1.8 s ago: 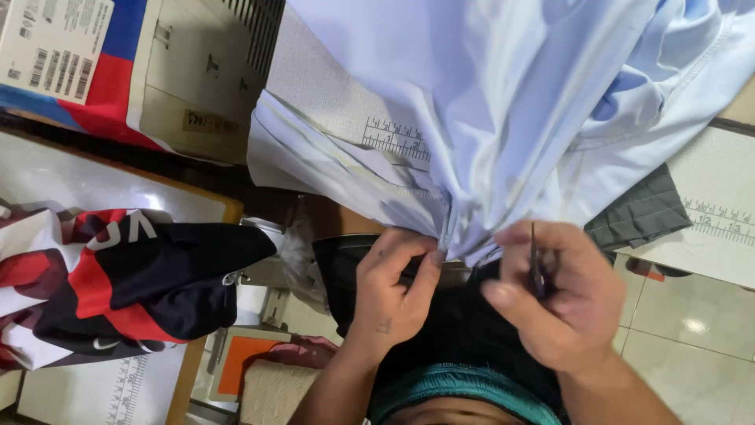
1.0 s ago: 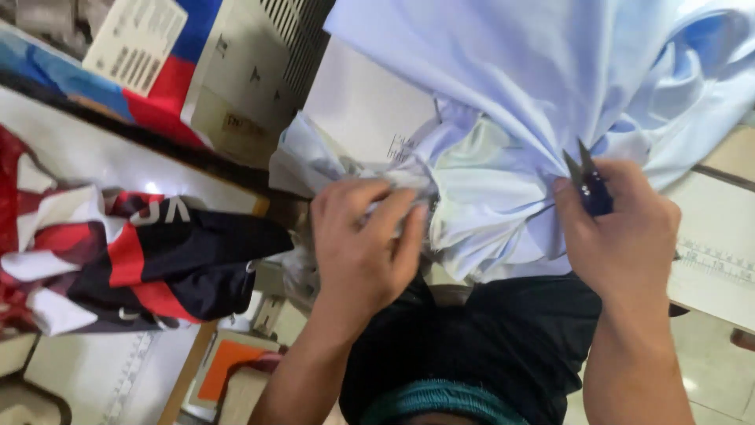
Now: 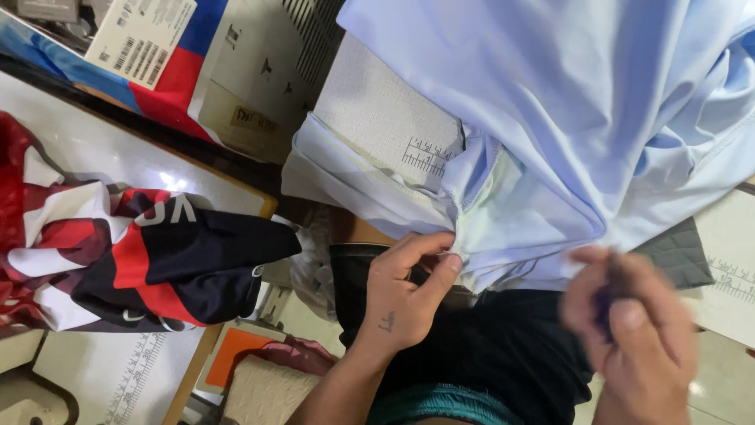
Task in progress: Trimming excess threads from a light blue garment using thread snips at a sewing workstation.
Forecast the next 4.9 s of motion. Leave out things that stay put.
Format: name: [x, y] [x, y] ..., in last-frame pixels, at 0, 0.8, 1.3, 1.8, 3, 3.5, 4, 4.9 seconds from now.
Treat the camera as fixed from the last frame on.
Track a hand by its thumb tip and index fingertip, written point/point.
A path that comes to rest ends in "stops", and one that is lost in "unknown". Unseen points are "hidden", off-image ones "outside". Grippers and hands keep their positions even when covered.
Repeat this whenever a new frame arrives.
dark blue thread snips: [611, 297] [480, 298] stops
right hand: [626, 306]/[590, 256] [497, 274]/[449, 292] [485, 270]/[453, 293] [486, 273]/[449, 292] [488, 275]/[448, 293] [480, 274]/[455, 298] stops

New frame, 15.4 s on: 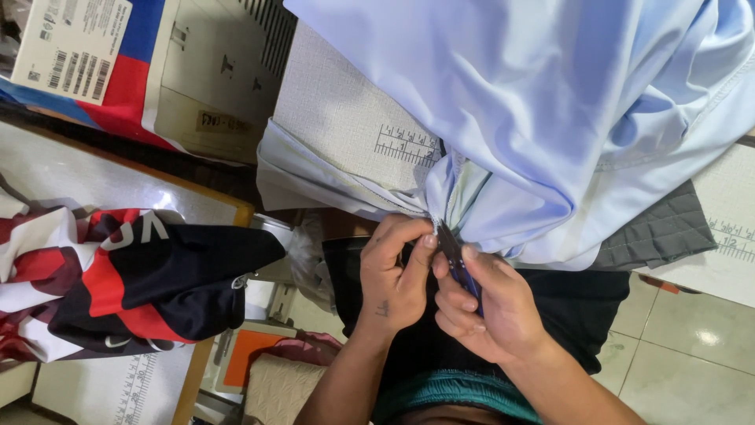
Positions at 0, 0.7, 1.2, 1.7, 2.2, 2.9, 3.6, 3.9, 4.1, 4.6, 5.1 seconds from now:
light blue garment: [510, 117] [509, 117] [504, 116] [502, 115] [503, 115] [505, 116] [507, 107] [554, 106] outside [515, 77] [492, 101]
dark blue thread snips: [458, 266] [459, 264] [469, 260] [471, 273] [468, 275] [470, 271] [534, 195] [633, 153] [718, 117] [514, 280] [474, 282]
left hand: [430, 236]/[434, 229] [429, 239]/[436, 233] [432, 239]/[425, 221] [435, 238]/[433, 229] [433, 240]/[433, 230] [434, 239]/[435, 231] [431, 238]/[433, 217] outside/[340, 2] [451, 173]/[439, 109] [430, 233]/[437, 220] [431, 249]/[438, 230]
right hand: [468, 245]/[437, 273] [468, 243]/[439, 271] [477, 239]/[455, 268] [478, 257]/[448, 281] [475, 259]/[446, 286] [478, 253]/[448, 282] [481, 217]/[515, 161] unknown

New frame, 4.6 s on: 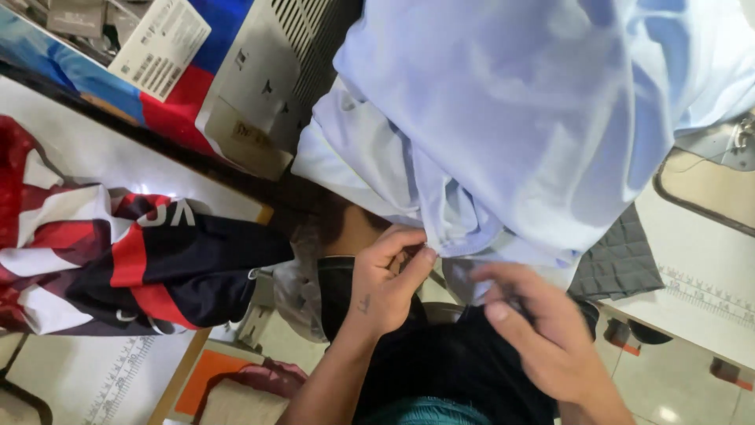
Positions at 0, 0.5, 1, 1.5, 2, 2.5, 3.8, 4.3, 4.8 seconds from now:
light blue garment: [513, 130] [494, 145] [496, 147] [496, 149] stops
dark blue thread snips: [501, 297] [464, 300] stops
left hand: [431, 250]/[437, 241] [431, 263]/[439, 248] [430, 264]/[439, 256] [432, 263]/[440, 257] [430, 260]/[436, 256] stops
right hand: [496, 305]/[475, 276] [466, 290]/[457, 306] [469, 285]/[439, 291] [464, 280]/[441, 294] stops

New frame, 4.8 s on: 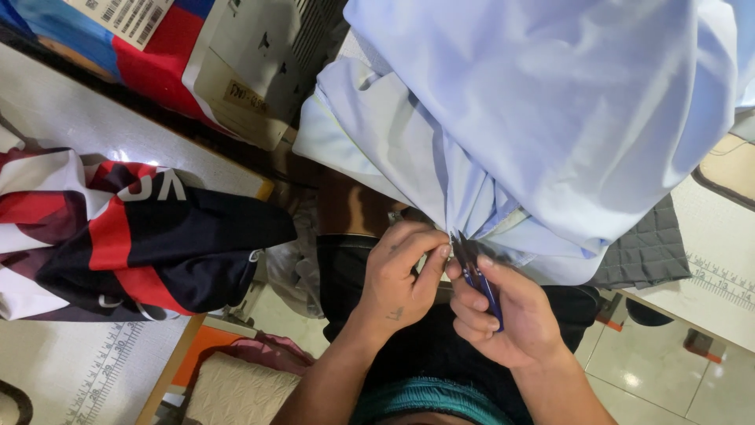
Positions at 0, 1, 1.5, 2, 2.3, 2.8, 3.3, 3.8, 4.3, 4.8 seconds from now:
light blue garment: [523, 124] [522, 124] [523, 126] [523, 126] [522, 127] [521, 128] [527, 120] [537, 109] [539, 106] [528, 133]
dark blue thread snips: [475, 277] [480, 292] [476, 292] [474, 288] [474, 289] [480, 278] [545, 203] [684, 257] [628, 138] [607, 297]
left hand: [442, 244]/[448, 239] [453, 250]/[456, 243] [447, 252]/[451, 243] [445, 252]/[451, 245] [447, 250]/[451, 247] [448, 254]/[454, 250] [450, 267]/[460, 266] [462, 275]/[463, 267] [449, 277]/[452, 278] [457, 280]/[459, 280]
right hand: [481, 260]/[453, 275] [481, 278]/[458, 290] [481, 280]/[451, 294] [482, 274]/[451, 291] [484, 274]/[454, 293] [484, 264]/[466, 282] [482, 204]/[513, 175] [643, 211]/[676, 226] [576, 124]/[596, 123] [618, 273]/[593, 259]

